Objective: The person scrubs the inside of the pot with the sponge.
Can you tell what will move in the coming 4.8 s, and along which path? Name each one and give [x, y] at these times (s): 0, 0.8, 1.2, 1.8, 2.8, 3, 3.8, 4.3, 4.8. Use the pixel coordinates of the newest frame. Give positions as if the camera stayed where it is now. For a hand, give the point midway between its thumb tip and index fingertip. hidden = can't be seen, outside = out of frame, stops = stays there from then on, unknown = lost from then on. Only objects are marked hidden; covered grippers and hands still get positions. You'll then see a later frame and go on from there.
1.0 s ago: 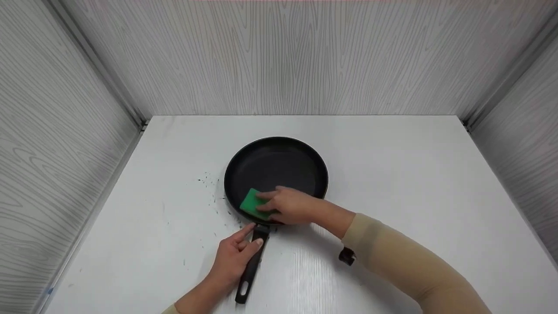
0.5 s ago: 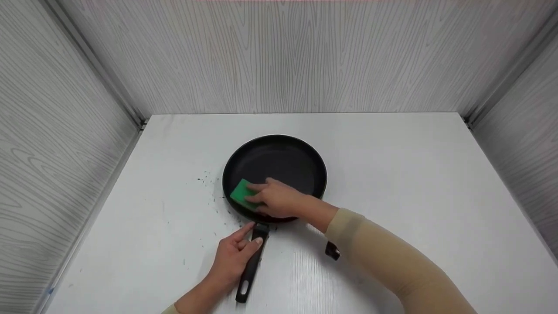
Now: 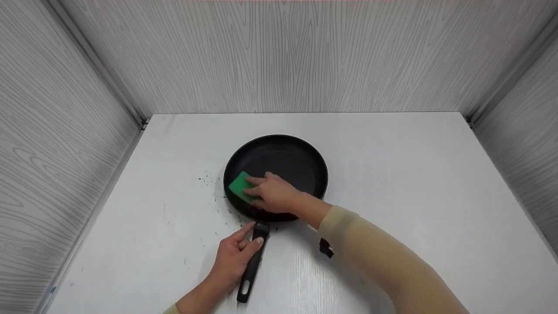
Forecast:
green sponge: [244, 188] [248, 174] [257, 167] [273, 161] [290, 161] [292, 162] [294, 172] [289, 182] [307, 162]
right hand: [243, 193] [246, 178] [254, 170] [268, 163] [284, 163] [286, 164] [290, 176] [288, 186] [304, 167]

